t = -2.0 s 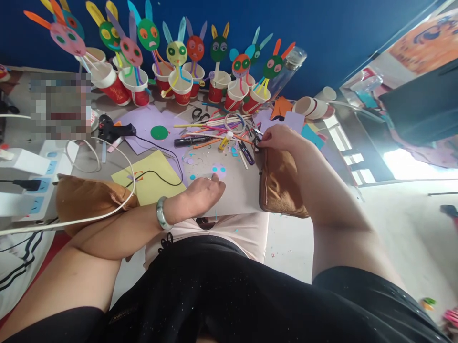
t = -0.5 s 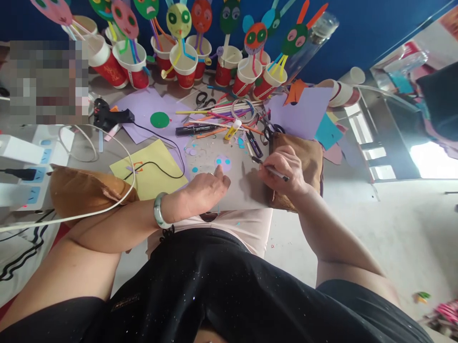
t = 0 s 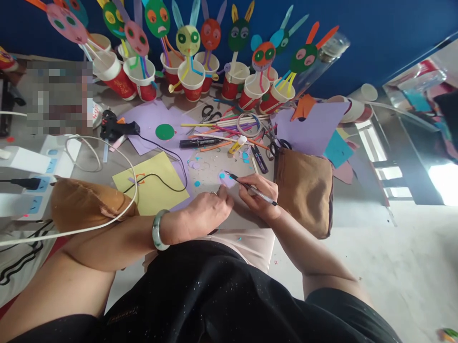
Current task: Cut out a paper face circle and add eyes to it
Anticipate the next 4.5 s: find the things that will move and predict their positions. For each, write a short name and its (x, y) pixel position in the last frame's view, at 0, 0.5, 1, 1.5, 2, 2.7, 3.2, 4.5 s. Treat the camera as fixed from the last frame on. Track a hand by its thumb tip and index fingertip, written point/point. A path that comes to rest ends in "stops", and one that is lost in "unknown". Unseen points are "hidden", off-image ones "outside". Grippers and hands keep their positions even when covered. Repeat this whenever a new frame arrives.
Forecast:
clear ballpoint pen with black grip: (253, 190) (261, 187) (263, 188) (262, 187) (263, 184) (260, 184) (259, 184) (263, 189)
left hand: (219, 204)/(227, 195) (217, 204)/(226, 196) (220, 202)/(225, 196) (222, 204)/(227, 194) (226, 210)/(229, 192) (229, 217)/(231, 188) stops

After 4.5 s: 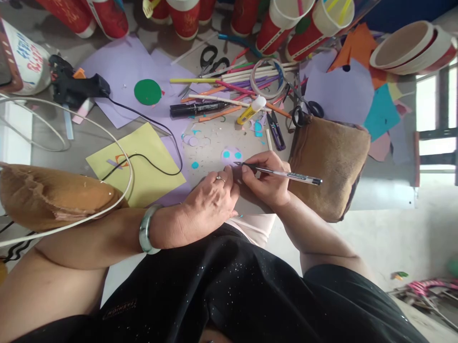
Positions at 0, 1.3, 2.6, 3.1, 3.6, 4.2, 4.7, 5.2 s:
clear ballpoint pen with black grip: (280, 173) (271, 176) (273, 176) (271, 176) (272, 177) (273, 177) stops
left hand: (234, 206)/(234, 175) (228, 201)/(230, 179) stops

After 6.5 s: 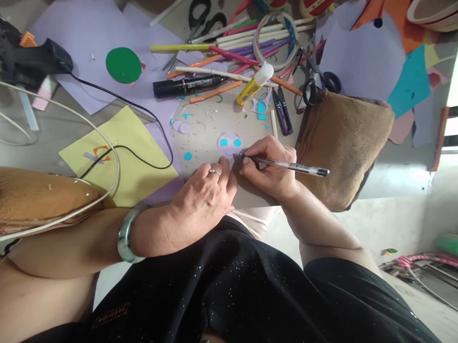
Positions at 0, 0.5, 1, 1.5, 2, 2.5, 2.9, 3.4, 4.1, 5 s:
clear ballpoint pen with black grip: (284, 164) (284, 164) (283, 164) (280, 161) (279, 157) (279, 153) (299, 151) (282, 158) (278, 157) (296, 152)
right hand: (244, 159)/(246, 159) (245, 159)/(244, 157) (243, 159)/(245, 157) (244, 158)/(249, 158) (244, 158)/(250, 157) (244, 157)/(250, 155) (257, 149)/(261, 149) (246, 155)/(250, 157) (244, 155)/(249, 157) (256, 145)/(260, 145)

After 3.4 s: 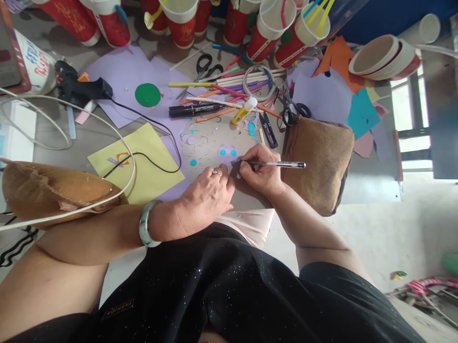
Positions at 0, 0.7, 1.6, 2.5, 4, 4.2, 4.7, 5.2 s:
clear ballpoint pen with black grip: (270, 164) (268, 164) (281, 160) (265, 157) (260, 158) (259, 157) (260, 157) (266, 157)
left hand: (229, 200)/(226, 177) (228, 201)/(225, 177) (228, 200)/(225, 178) (231, 198)/(230, 172) stops
right hand: (242, 162)/(246, 164) (241, 163)/(244, 164) (250, 154)/(253, 154) (241, 153)/(241, 151) (237, 154)/(239, 154) (238, 154)/(239, 154) (239, 154)/(241, 154) (243, 152)/(245, 152)

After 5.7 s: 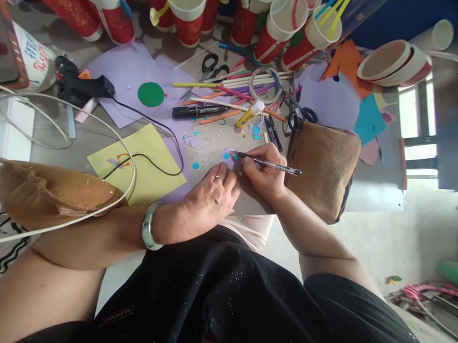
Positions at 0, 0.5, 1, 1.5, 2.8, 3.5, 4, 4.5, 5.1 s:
clear ballpoint pen with black grip: (268, 163) (271, 162) (276, 161) (275, 161) (276, 161) (278, 160) (282, 162) (285, 161) (282, 157)
right hand: (244, 158)/(247, 159) (248, 157)/(251, 157) (253, 158)/(257, 159) (251, 158)/(255, 159) (254, 157)/(257, 159) (255, 157)/(259, 159) (257, 156)/(261, 158) (259, 155)/(263, 157) (258, 149)/(262, 157)

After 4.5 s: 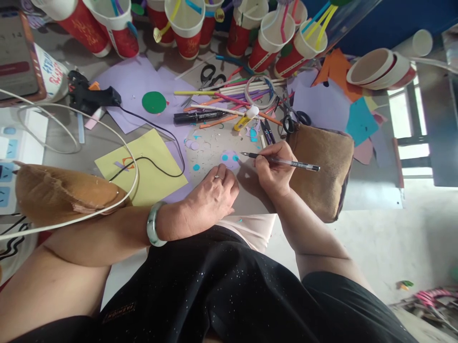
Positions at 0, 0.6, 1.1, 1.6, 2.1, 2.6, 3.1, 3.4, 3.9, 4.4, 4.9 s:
clear ballpoint pen with black grip: (281, 161) (278, 157) (276, 157) (269, 155) (271, 155) (269, 153) (269, 152) (269, 153) (269, 160) (261, 164) (259, 166)
right hand: (256, 157)/(261, 158) (255, 151)/(260, 158) (255, 150)/(250, 152) (252, 148)/(247, 155) (255, 148)/(250, 157) (253, 148)/(254, 161) (251, 146)/(253, 161) (253, 147)/(252, 162) (246, 157)/(248, 156) (242, 162)/(244, 163) (240, 162)/(244, 164)

